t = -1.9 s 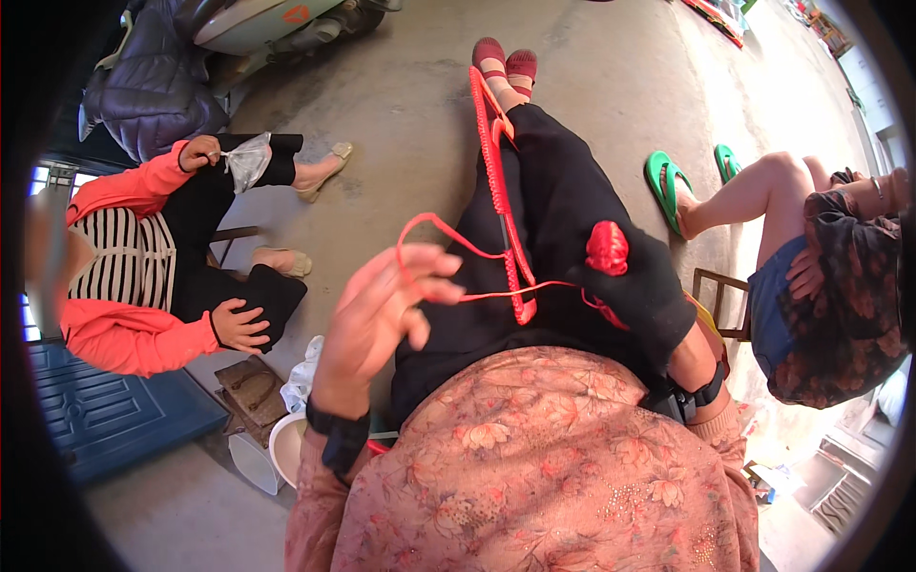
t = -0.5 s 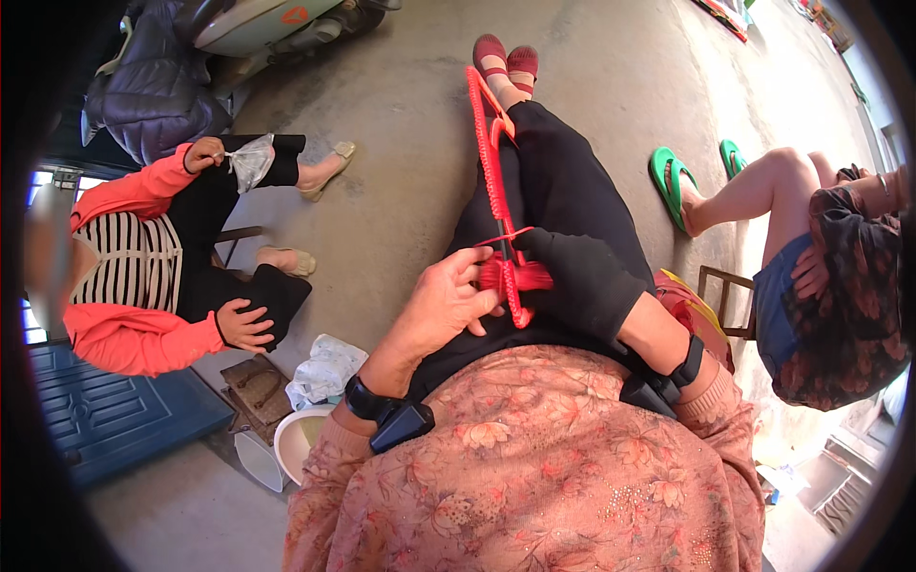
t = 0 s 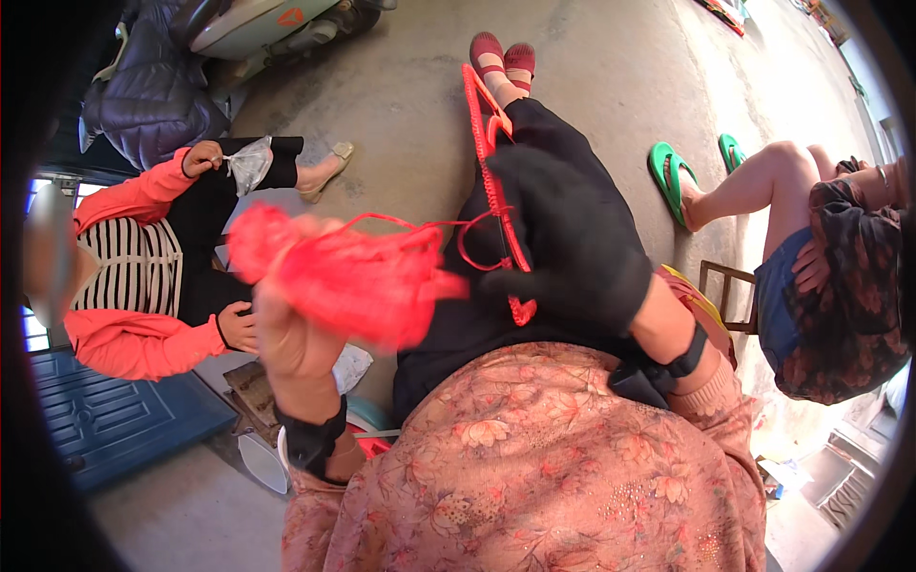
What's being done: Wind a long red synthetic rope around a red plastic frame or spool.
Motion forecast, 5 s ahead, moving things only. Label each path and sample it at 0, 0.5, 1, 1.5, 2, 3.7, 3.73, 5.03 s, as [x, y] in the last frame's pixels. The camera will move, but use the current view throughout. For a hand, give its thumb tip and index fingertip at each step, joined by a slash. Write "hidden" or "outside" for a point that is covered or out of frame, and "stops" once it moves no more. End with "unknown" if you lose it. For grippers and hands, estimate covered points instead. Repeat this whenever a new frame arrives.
red rope bundle: [343, 276] [447, 269] [420, 243] [532, 259] [676, 283] [261, 306] [221, 335] [495, 270]
left hand: [256, 291]/[297, 221] [474, 277]/[455, 221] [426, 265]/[416, 216] [490, 261]/[477, 205] [404, 226]/[480, 212] [154, 253]/[198, 234] [115, 275]/[155, 261] [478, 278]/[482, 254]
right hand: [507, 221]/[515, 151] [614, 304]/[595, 304] [595, 212]/[596, 197] [561, 272]/[550, 228] [673, 268]/[661, 225] [495, 241]/[480, 173] [486, 248]/[468, 192] [525, 276]/[512, 241]

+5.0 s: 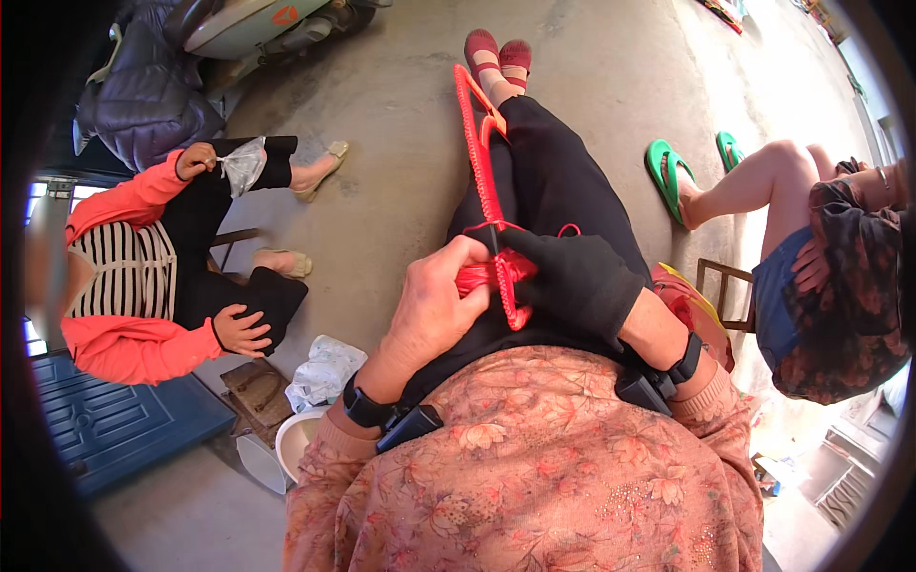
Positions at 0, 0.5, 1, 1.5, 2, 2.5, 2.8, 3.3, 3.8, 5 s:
red rope bundle: [494, 272] [689, 309] [534, 301] [581, 261] [499, 264] [362, 255] [208, 386] [448, 265] [413, 236] [639, 275]
left hand: [476, 280]/[480, 255] [445, 231]/[535, 206] [353, 375]/[373, 365] [443, 251]/[464, 224] [496, 276]/[488, 237] [310, 263]/[343, 209] [123, 339]/[118, 314] [471, 273]/[450, 225] [423, 246]/[413, 217] [356, 235]/[420, 213]
right hand: [524, 278]/[511, 243] [699, 231]/[671, 191] [509, 328]/[509, 302] [576, 272]/[580, 215] [525, 292]/[514, 240] [553, 267]/[555, 217] [468, 238]/[462, 191] [598, 258]/[584, 283] [599, 203]/[594, 191] [640, 268]/[615, 232]

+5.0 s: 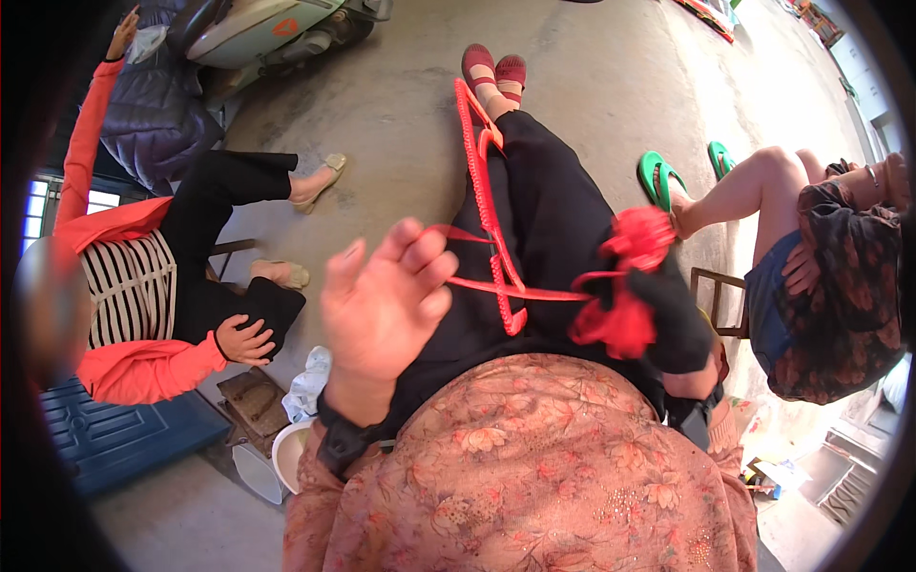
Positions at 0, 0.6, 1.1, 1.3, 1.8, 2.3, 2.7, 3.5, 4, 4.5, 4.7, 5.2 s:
red rope bundle: [627, 280] [658, 239] [526, 289] [481, 281] [452, 263] [417, 239] [448, 256] [130, 326] [469, 271] [400, 240] [454, 255] [436, 240]
left hand: [355, 245]/[416, 224] [386, 368]/[406, 371] [482, 290]/[488, 271] [493, 292]/[485, 263] [446, 266]/[443, 228] [418, 260]/[420, 226] [422, 293]/[426, 218] [81, 312]/[93, 270] [493, 270]/[481, 248] [415, 243]/[405, 211] [431, 272]/[440, 247] [431, 258]/[425, 231]
right hand: [626, 272]/[603, 240] [668, 198]/[638, 189] [542, 298]/[540, 258] [511, 297]/[502, 249] [523, 298]/[513, 251] [542, 275]/[535, 230] [499, 272]/[484, 222] [490, 226]/[481, 243] [669, 354]/[633, 362] [591, 220]/[585, 199] [516, 254]/[514, 256] [553, 247]/[547, 236]

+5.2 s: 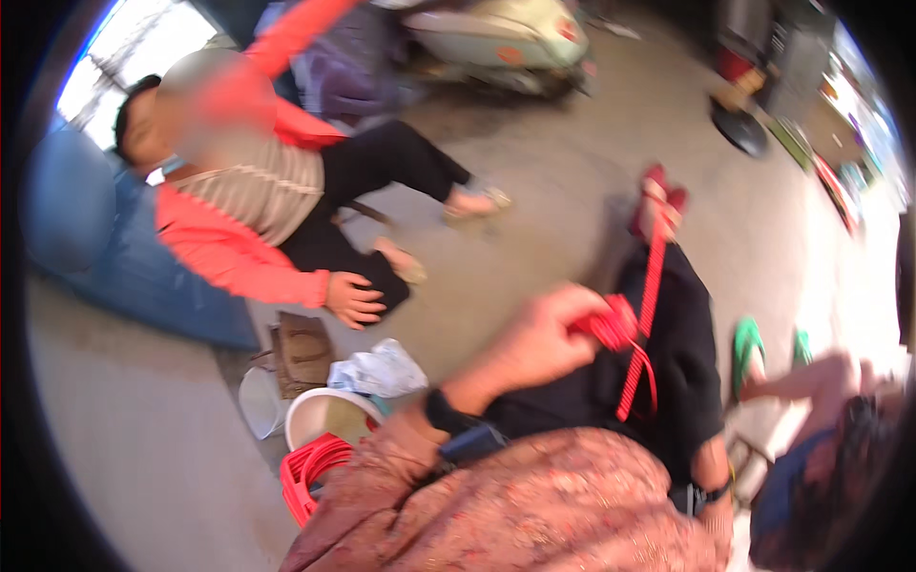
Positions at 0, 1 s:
red rope bundle: [608, 323] [716, 370]
left hand: [597, 334]/[604, 312] [621, 370]/[632, 339]
right hand: [667, 366]/[665, 356] [717, 377]/[722, 348]

